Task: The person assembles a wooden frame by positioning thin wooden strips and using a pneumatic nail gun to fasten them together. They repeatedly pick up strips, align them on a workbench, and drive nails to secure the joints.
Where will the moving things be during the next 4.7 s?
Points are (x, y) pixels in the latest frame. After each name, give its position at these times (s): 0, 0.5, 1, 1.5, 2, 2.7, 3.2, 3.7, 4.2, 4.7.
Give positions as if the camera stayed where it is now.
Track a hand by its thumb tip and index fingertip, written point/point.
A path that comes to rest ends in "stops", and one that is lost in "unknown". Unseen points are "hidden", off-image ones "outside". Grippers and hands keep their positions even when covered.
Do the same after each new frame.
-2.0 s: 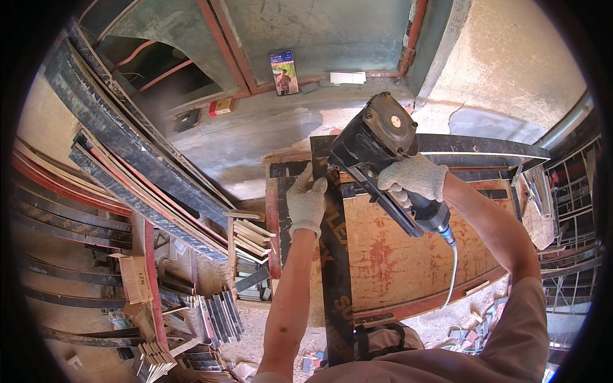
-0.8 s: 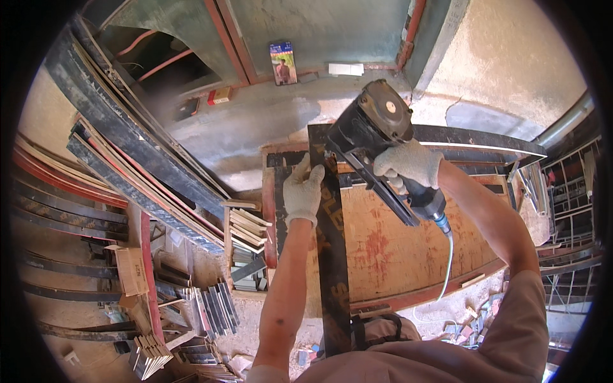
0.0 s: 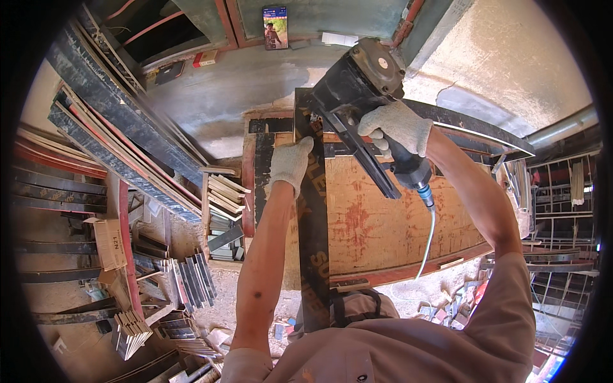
black pneumatic nail gun: (358, 91) (360, 85) (418, 164) (411, 340) (349, 355) (330, 340) (326, 338) (318, 337) (317, 336) (355, 341)
black strip with orange lettering: (313, 206) (312, 206) (313, 226) (316, 291) (317, 338) (319, 364) (321, 365) (317, 376) (317, 367) (317, 313)
left hand: (309, 140)/(304, 147) (305, 139)/(304, 142) (304, 133)/(297, 132) (322, 293)/(339, 291) (321, 297)/(334, 303) (322, 295)/(337, 295) (323, 296)/(339, 296) (318, 286)/(341, 290) (321, 284)/(342, 287) (316, 266)/(331, 264)
right hand: (365, 130)/(372, 132) (368, 127)/(375, 129) (405, 205)/(403, 205) (384, 344)/(379, 349) (330, 356)/(325, 354) (308, 340)/(307, 335) (306, 339)/(305, 334) (302, 339)/(303, 332) (301, 337)/(303, 328) (336, 343)/(339, 332)

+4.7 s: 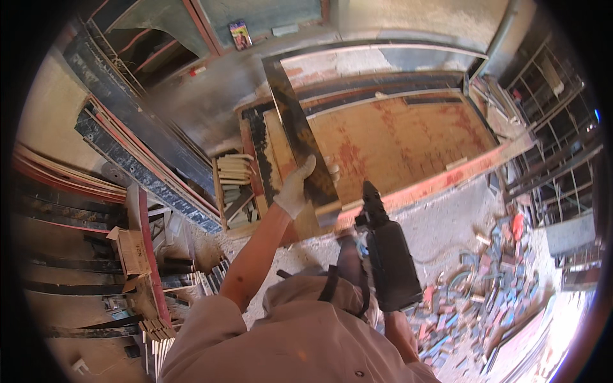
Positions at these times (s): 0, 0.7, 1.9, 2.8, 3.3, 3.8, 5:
black pneumatic nail gun: (390, 259) (356, 77) (300, 34) (411, 111) (435, 317) (465, 300) (524, 217)
black strip with orange lettering: (299, 134) (293, 105) (290, 113) (294, 100) (331, 108) (331, 108) hidden
left hand: (309, 154)/(325, 159) (285, 85)/(286, 95) (294, 86)/(291, 103) (271, 81)/(267, 100) (261, 93)/(250, 104) (439, 158)/(435, 150) (498, 122)/(499, 119)
right hand: (369, 267)/(368, 254) (357, 99)/(355, 99) (315, 51)/(319, 51) (409, 132)/(403, 120) (419, 328)/(418, 330) (464, 284)/(459, 286) (521, 217)/(519, 217)

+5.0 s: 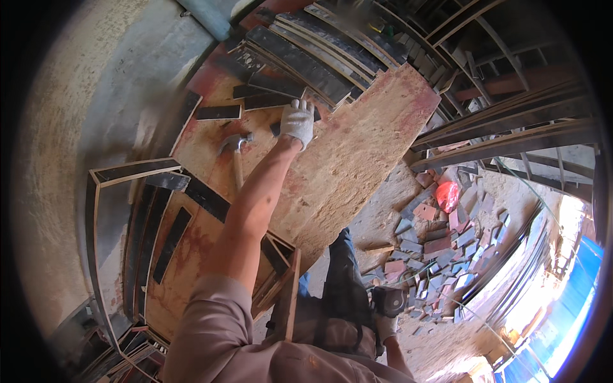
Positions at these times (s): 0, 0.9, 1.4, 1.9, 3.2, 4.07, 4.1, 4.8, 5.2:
black pneumatic nail gun: (388, 302) (245, 299) (172, 194) (150, 180) (158, 190) outside outside (79, 135) (60, 166)
short black plywood block: (285, 125) (159, 255) (129, 213) (110, 200) stops
left hand: (307, 121)/(309, 108) (141, 232)/(138, 220) (124, 210)/(116, 198) (112, 186)/(104, 154) (113, 189)/(88, 146) (112, 177)/(85, 152) (111, 178)/(84, 158) (103, 185)/(123, 174) (111, 174)/(141, 163)
right hand: (372, 315)/(371, 311) (237, 316)/(239, 303) (152, 214)/(158, 205) (125, 196)/(131, 185) (151, 213)/(140, 212) (220, 376)/(219, 373) outside (112, 192)/(116, 191) (81, 188)/(82, 182)

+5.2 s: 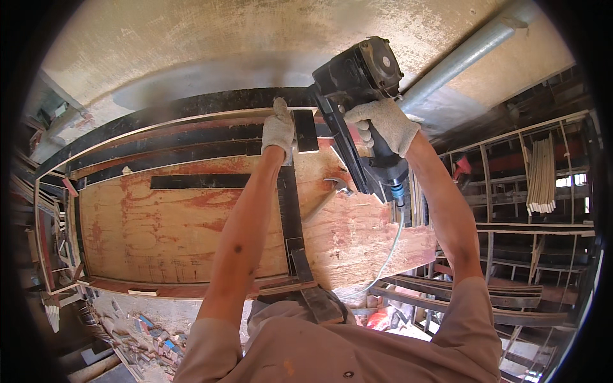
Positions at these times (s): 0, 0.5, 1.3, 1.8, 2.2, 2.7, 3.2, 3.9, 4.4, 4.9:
black pneumatic nail gun: (358, 84) (358, 80) (402, 172) (376, 333) (363, 322) (373, 281) (368, 279) (371, 279) (370, 275) (389, 204)
long plain black plywood strip: (206, 181) (206, 181) (189, 181) (215, 193) (223, 247) (312, 283) (342, 258) (335, 242) (335, 236) (333, 232)
left hand: (276, 99)/(287, 121) (282, 99)/(291, 123) (253, 178)/(245, 165) (197, 208)/(193, 194) (227, 246)/(230, 256) (288, 260)/(273, 234) (309, 246)/(296, 221) (308, 250)/(292, 224) (310, 251)/(294, 225) (308, 246)/(292, 220)
right hand: (346, 116)/(348, 114) (352, 113)/(355, 119) (392, 197)/(388, 198) (361, 348)/(362, 349) (351, 338)/(353, 340) (366, 299)/(367, 301) (366, 294)/(366, 296) (366, 297)/(368, 298) (366, 291)/(368, 292) (379, 226)/(379, 226)

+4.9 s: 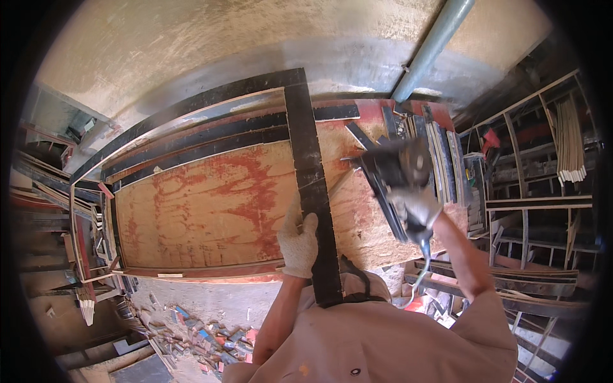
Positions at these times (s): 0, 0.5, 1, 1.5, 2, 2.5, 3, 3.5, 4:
black pneumatic nail gun: (395, 172) (331, 60) (336, 60) (432, 247) (397, 316) (377, 321) (349, 314) (345, 310) (339, 310)
long plain black plywood strip: (313, 191) (314, 191) (314, 194) (319, 225) (325, 233) (324, 232) (322, 244) (322, 236) (324, 245)
left hand: (311, 217)/(294, 193) (312, 216)/(298, 193) (312, 214)/(297, 192) (331, 288)/(328, 268) (330, 268)/(317, 250) (331, 263)/(326, 250) (332, 250)/(342, 254) (332, 243)/(342, 249) (333, 248)/(344, 255)
right hand: (387, 196)/(387, 196) (339, 93)/(343, 96) (346, 96)/(352, 100) (403, 263)/(404, 271) (372, 327)/(372, 323) (356, 328)/(353, 326) (336, 319)/(335, 315) (332, 320)/(331, 314) (326, 313)/(326, 305)

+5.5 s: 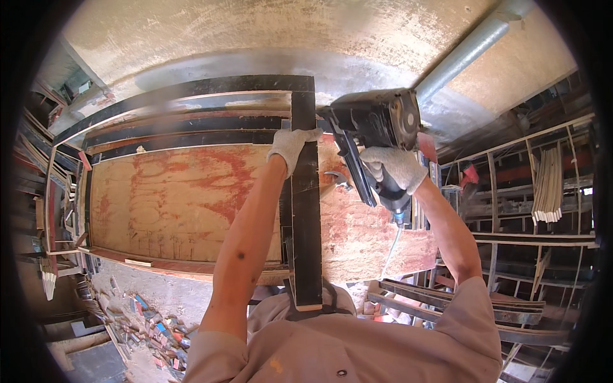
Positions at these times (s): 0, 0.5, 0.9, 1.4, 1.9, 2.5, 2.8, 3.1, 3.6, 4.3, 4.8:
black pneumatic nail gun: (375, 123) (357, 92) (351, 83) (366, 93) (386, 227) (376, 257) (278, 293) hidden hidden hidden hidden
bunch of black plywood strips: hidden hidden hidden hidden hidden hidden hidden hidden (238, 211) (240, 218) (198, 321)
narrow dark plywood offcut: hidden hidden hidden hidden hidden hidden hidden hidden hidden (242, 218) (188, 292)
left hand: (318, 132)/(311, 138) (319, 137)/(311, 138) (321, 139)/(314, 139) (322, 138)/(318, 137) (303, 218)/(299, 211) (280, 283)/(281, 276) (265, 310)/(263, 299) (229, 315)/(230, 315) (224, 316)/(223, 312) (226, 312)/(227, 310) (197, 326)/(201, 320)
right hand: (365, 156)/(359, 158) (357, 129)/(360, 134) (355, 118)/(366, 122) (376, 134)/(389, 140) (395, 239)/(396, 238) (374, 268)/(379, 265) (299, 315)/(302, 311) (248, 279)/(255, 277) (233, 218)/(244, 215) (241, 228)/(243, 228) (215, 348)/(219, 337)

